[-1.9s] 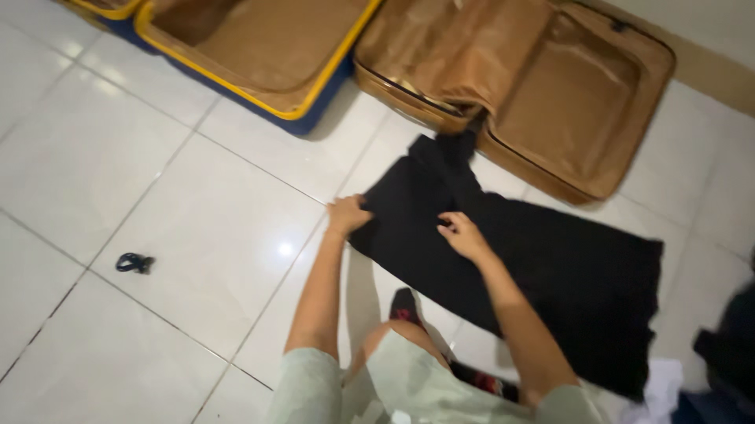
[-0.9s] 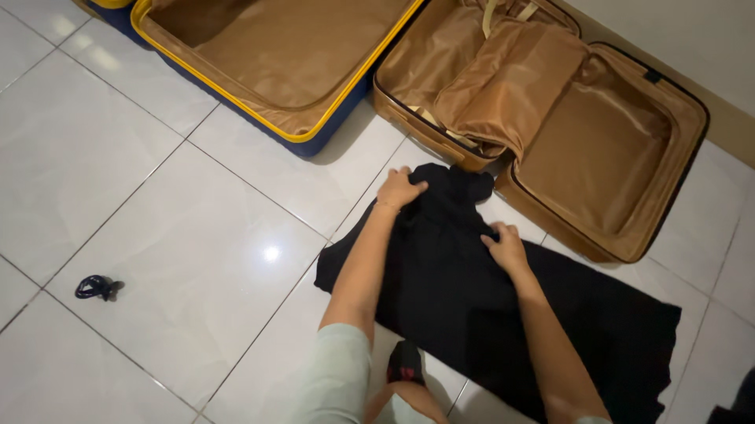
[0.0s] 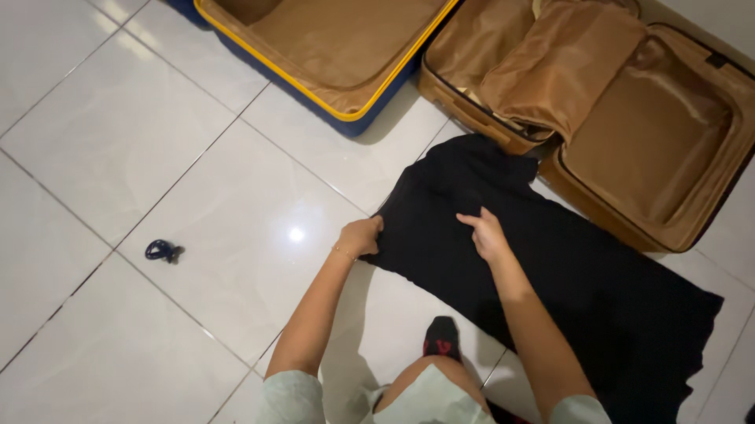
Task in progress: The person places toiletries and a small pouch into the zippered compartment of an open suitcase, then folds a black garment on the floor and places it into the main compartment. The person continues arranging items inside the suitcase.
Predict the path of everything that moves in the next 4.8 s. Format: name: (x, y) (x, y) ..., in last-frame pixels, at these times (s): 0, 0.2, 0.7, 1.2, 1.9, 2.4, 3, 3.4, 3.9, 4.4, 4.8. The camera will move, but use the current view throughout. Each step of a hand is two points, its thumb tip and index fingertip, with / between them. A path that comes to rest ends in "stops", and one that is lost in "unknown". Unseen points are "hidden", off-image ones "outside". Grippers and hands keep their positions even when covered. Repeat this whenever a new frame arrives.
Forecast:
black T-shirt: (543, 271) (542, 275) (544, 284) (536, 274) (516, 267) (516, 267) (516, 267) (516, 267) (516, 267) (516, 267) (533, 280)
left hand: (374, 248)/(378, 228) (392, 233)/(389, 216) (445, 196)/(439, 184) (362, 249)/(356, 239) (450, 276)/(488, 257) (507, 257)/(526, 220) (523, 268)/(562, 238) (563, 380)/(586, 360) (524, 358)/(549, 348) (461, 263)/(474, 244) (371, 257)/(376, 231)
right hand: (459, 215)/(461, 204) (467, 223)/(488, 207) (483, 232)/(478, 222) (449, 284)/(448, 264) (535, 353)/(540, 314) (620, 315)/(636, 297) (638, 321)/(659, 305) (615, 384)/(635, 362) (582, 390)/(602, 364) (485, 323)/(480, 298) (452, 306)/(444, 282)

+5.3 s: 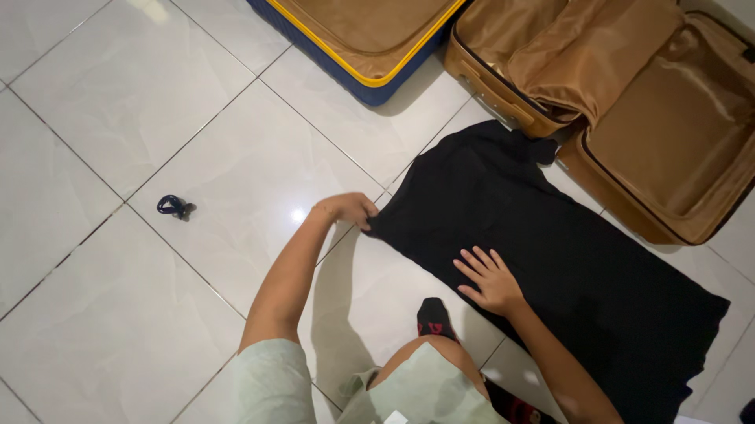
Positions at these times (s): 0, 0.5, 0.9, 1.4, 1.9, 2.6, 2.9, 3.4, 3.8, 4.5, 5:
black T-shirt: (545, 261) (548, 257) (549, 273) (549, 267) (549, 265) (537, 251) (533, 260) (524, 272) (540, 259) (535, 269) (512, 274)
left hand: (362, 228)/(371, 223) (368, 200)/(363, 200) (449, 180)/(428, 163) (424, 206)/(423, 182) (412, 224)/(433, 183) (442, 199)/(448, 173) (435, 165)/(425, 135) (460, 156)/(445, 149) (481, 118)/(474, 106) (424, 115)/(426, 117) (373, 169)/(373, 165)
right hand: (460, 287)/(457, 260) (461, 282)/(460, 254) (496, 201)/(499, 208) (456, 269)/(453, 262) (454, 255)/(465, 233) (508, 247)/(518, 231) (522, 254)/(537, 233) (571, 250)/(576, 240) (638, 254)/(654, 233) (678, 308)/(684, 307) (643, 360)/(642, 354)

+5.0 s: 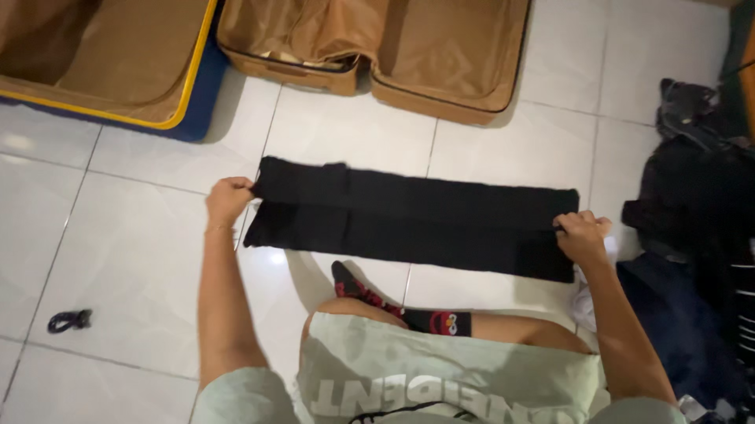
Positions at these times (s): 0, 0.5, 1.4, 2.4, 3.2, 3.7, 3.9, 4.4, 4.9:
black T-shirt: (415, 219) (413, 212) (406, 203) (409, 205) (411, 201) (445, 198) (444, 197) (448, 195) (448, 190)
left hand: (252, 194)/(252, 190) (382, 161)/(382, 155) (471, 222)/(477, 216) (466, 233)/(476, 225) (341, 160)/(341, 160) (298, 146)/(288, 158) (301, 154)/(292, 158) (303, 140)/(290, 126) (322, 169)/(315, 151)
right hand: (558, 230)/(554, 225) (576, 180)/(584, 179) (551, 231)/(559, 234) (576, 231)/(574, 218) (510, 191)/(516, 171) (388, 183)/(380, 167) (393, 195)/(386, 175) (374, 173)/(380, 150) (369, 177)/(364, 155)

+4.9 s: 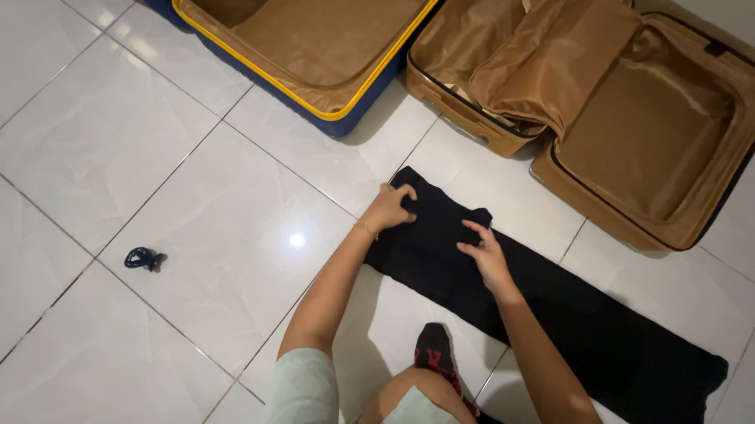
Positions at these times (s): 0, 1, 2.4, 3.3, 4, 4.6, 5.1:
black T-shirt: (537, 297) (544, 301) (519, 295) (532, 301) (525, 294) (520, 296) (503, 276)
left hand: (414, 218)/(414, 197) (416, 211)/(432, 190) (398, 223)/(385, 216) (406, 201)/(412, 187) (406, 195)/(399, 188) (395, 219)/(399, 173) (398, 213)/(412, 198)
right hand: (458, 247)/(461, 222) (454, 257)/(454, 234) (484, 202)/(477, 196) (443, 247)/(446, 224) (456, 224)/(464, 227) (442, 243)/(452, 218) (507, 293)/(512, 279)

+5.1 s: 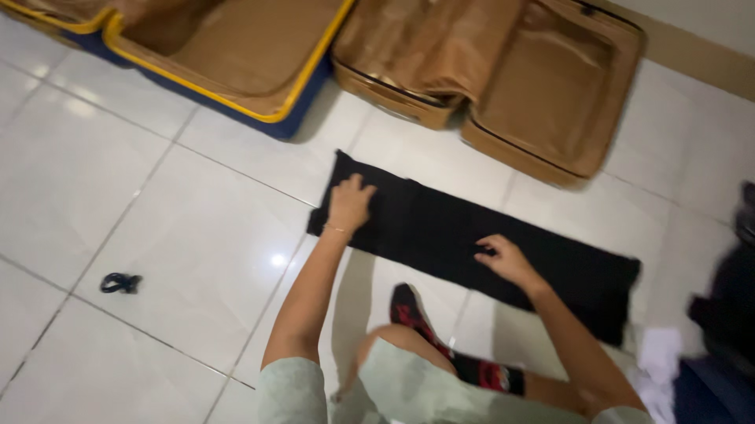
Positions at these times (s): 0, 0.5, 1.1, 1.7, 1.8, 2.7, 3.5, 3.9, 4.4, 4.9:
black T-shirt: (470, 243) (448, 240) (451, 244) (457, 247) (458, 250) (442, 232) (414, 224) (415, 233) stops
left hand: (361, 206)/(371, 190) (397, 222)/(397, 223) (395, 230)/(394, 228) (526, 265)/(524, 234) (525, 266)/(523, 235) (530, 252)/(528, 239) (433, 225)/(446, 204) (458, 226)/(442, 227) (445, 231)/(453, 199) (464, 235)/(453, 219)
right hand: (476, 257)/(478, 244) (581, 300)/(576, 292) (590, 328)/(585, 317) (609, 248)/(618, 257) (594, 250)/(602, 251) (574, 256)/(585, 250) (499, 233)/(514, 215) (520, 232)/(527, 228) (524, 227)/(524, 220) (532, 227)/(536, 220)

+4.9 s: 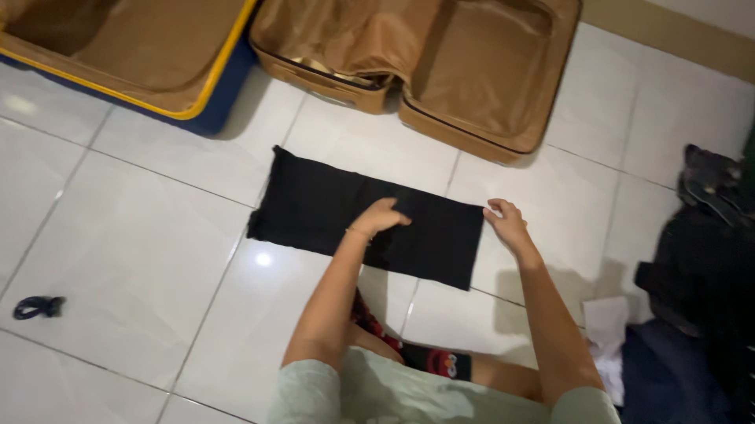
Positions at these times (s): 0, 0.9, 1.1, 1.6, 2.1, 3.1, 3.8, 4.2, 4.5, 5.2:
black T-shirt: (368, 220) (384, 223) (382, 222) (377, 222) (372, 211) (370, 209) (432, 222) (458, 233) (462, 233) (470, 254)
left hand: (413, 221)/(405, 206) (483, 266)/(487, 223) (479, 267)/(482, 226) (488, 249)/(487, 223) (439, 211)/(440, 211) (415, 213)/(409, 185) (445, 213)/(447, 208) (449, 225)/(437, 214) (436, 226)/(423, 209) (472, 258)/(485, 218)
right hand: (485, 211)/(491, 203) (496, 238)/(505, 219) (493, 236)/(506, 218) (495, 259)/(515, 259) (453, 224)/(460, 218) (424, 212)/(428, 195) (484, 221)/(506, 218) (455, 240)/(461, 225) (461, 227)/(473, 206) (502, 245)/(528, 197)

